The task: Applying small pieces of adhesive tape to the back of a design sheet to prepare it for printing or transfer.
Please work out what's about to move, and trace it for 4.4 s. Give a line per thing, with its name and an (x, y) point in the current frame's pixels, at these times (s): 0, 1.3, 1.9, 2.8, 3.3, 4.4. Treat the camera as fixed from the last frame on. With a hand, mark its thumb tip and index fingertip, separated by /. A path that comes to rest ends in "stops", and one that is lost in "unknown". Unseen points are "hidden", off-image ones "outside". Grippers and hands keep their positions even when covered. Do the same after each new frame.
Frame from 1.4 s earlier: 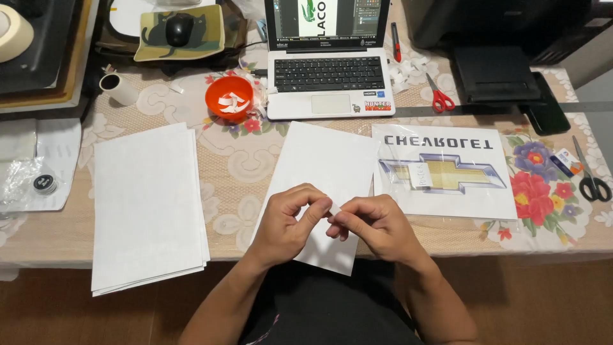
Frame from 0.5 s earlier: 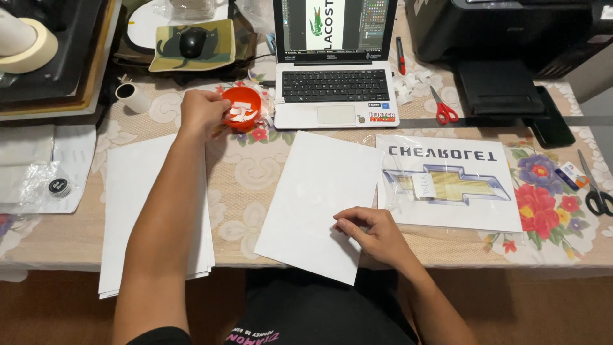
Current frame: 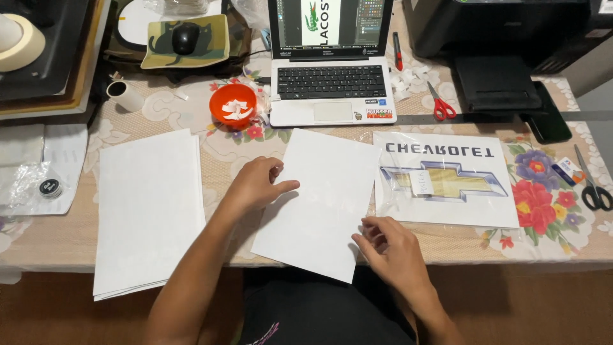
white design sheet: (315, 202) (316, 188) (303, 202) (316, 223) (315, 222) (309, 217)
left hand: (297, 184)/(277, 182) (277, 179)/(282, 162) (265, 177)/(275, 152) (289, 198)/(295, 179) (288, 198)/(293, 179) (283, 194)/(287, 172)
right hand: (355, 239)/(361, 224) (371, 222)/(379, 192) (364, 218)/(367, 221) (356, 237)/(344, 235) (351, 242)/(338, 238) (350, 237)/(337, 232)

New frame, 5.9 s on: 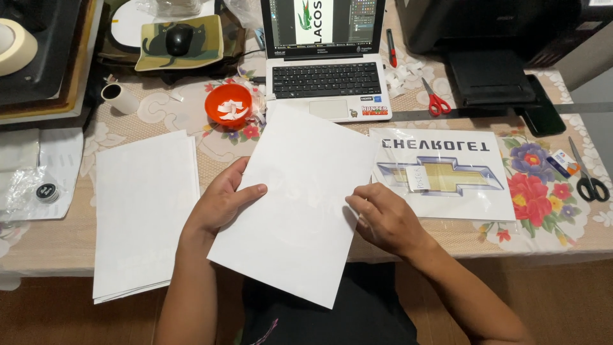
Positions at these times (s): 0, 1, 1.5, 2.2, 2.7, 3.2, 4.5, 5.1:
white design sheet: (296, 203) (282, 182) (261, 172) (271, 173) (285, 175) (289, 175) (314, 190) (314, 186)
left hand: (266, 187)/(270, 163) (275, 246)/(311, 194) (302, 212)/(291, 189) (309, 214)/(292, 194) (306, 213)/(304, 196) (309, 218)/(304, 203) (341, 273)/(326, 270) (293, 206)/(303, 194)
right hand: (351, 208)/(347, 202) (338, 197)/(335, 200) (324, 211)/(320, 208) (324, 205)/(330, 206) (325, 208)/(333, 210) (328, 221)/(332, 217) (336, 217)/(331, 216) (339, 206)/(330, 211)

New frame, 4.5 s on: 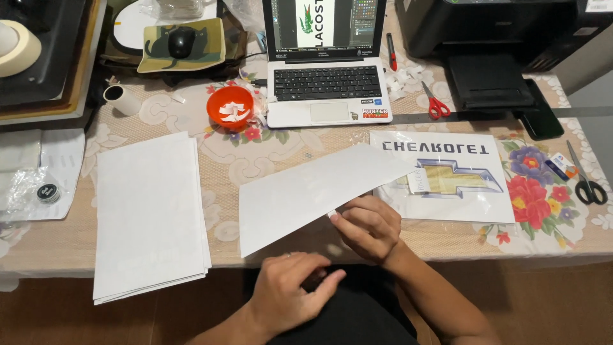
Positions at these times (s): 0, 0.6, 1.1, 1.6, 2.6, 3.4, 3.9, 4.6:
white design sheet: (316, 190) (316, 185) (312, 188) (315, 205) stops
small piece of adhesive tape: (331, 214) (331, 205) (387, 225) (429, 89) (426, 56) hidden hidden hidden
small piece of adhesive tape: hidden hidden hidden hidden hidden (406, 69) (338, 173) (333, 184)
left hand: (343, 272)/(328, 268) (296, 205)/(306, 194) (304, 237)/(311, 227) (310, 258)/(309, 250) (320, 238)/(316, 236) (312, 231)/(313, 221) (331, 181)/(333, 174) (327, 190)/(328, 188)
right hand: (338, 216)/(334, 215) (341, 205)/(332, 210) (378, 230)/(400, 232) (414, 122)/(437, 81) (413, 86)/(429, 54) (397, 84)/(415, 52) (335, 189)/(344, 148) (336, 199)/(339, 189)

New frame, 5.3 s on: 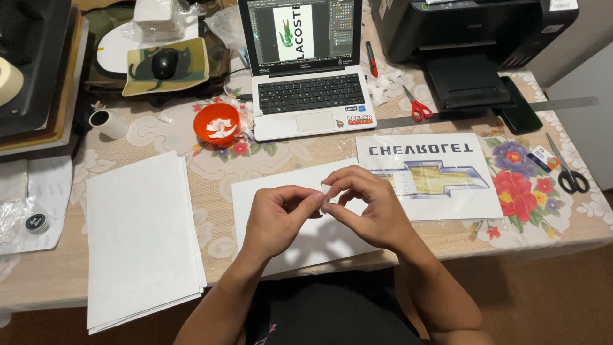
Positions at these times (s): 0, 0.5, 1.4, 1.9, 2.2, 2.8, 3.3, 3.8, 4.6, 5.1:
left hand: (321, 196)/(324, 196) (320, 196)/(324, 195) (315, 205)/(324, 186) (315, 200)/(312, 188) (319, 201)/(313, 190) (319, 205)/(318, 195) stops
right hand: (323, 207)/(328, 197) (323, 208)/(328, 198) (328, 200)/(334, 194) (326, 200)/(336, 191) (325, 202)/(336, 194) (326, 201)/(338, 195) (326, 202)/(339, 198) (324, 203)/(339, 202) stops

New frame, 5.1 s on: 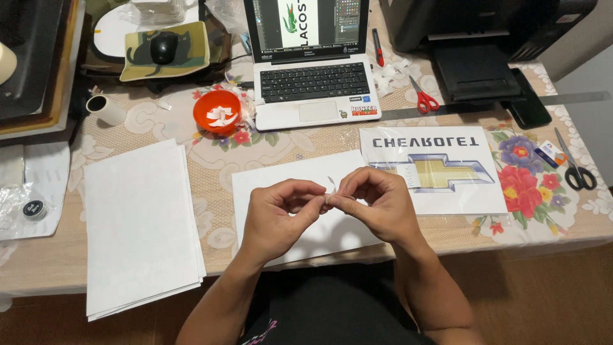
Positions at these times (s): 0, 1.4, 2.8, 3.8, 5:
small piece of adhesive tape: (331, 188) (332, 190) (331, 196) (332, 199) (331, 203)
right hand: (329, 201)/(343, 197) (332, 194)/(333, 205) (329, 203)/(346, 200) (332, 206)/(348, 201) (333, 210)/(349, 204)

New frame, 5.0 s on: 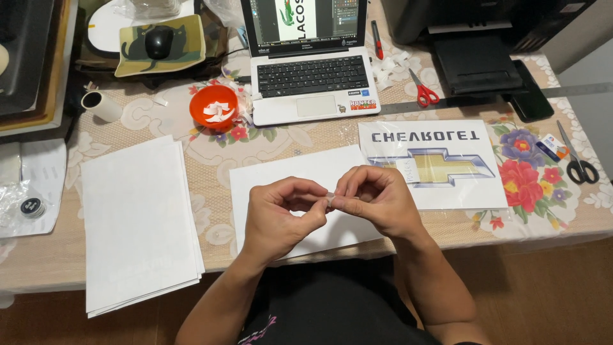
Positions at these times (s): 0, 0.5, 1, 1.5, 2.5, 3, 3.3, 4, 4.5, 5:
small piece of adhesive tape: (329, 198) (331, 197) (332, 197) (330, 197) (341, 202) (342, 198) (344, 198) stops
left hand: (332, 204)/(325, 193) (329, 201)/(326, 193) (329, 202)/(328, 195) (331, 207)/(327, 194) (329, 209)/(326, 193) (333, 205)/(334, 193) (336, 206)/(335, 196) (337, 205)/(331, 198) (336, 203)/(343, 197) (340, 205)/(344, 200)
right hand: (331, 206)/(348, 200) (332, 203)/(350, 202) (333, 203)/(350, 204) (330, 203)/(350, 202) (334, 212)/(358, 199) (335, 209)/(348, 202) (340, 209)/(351, 203) (343, 207)/(353, 204) (343, 210)/(371, 223) (353, 202)/(378, 217)

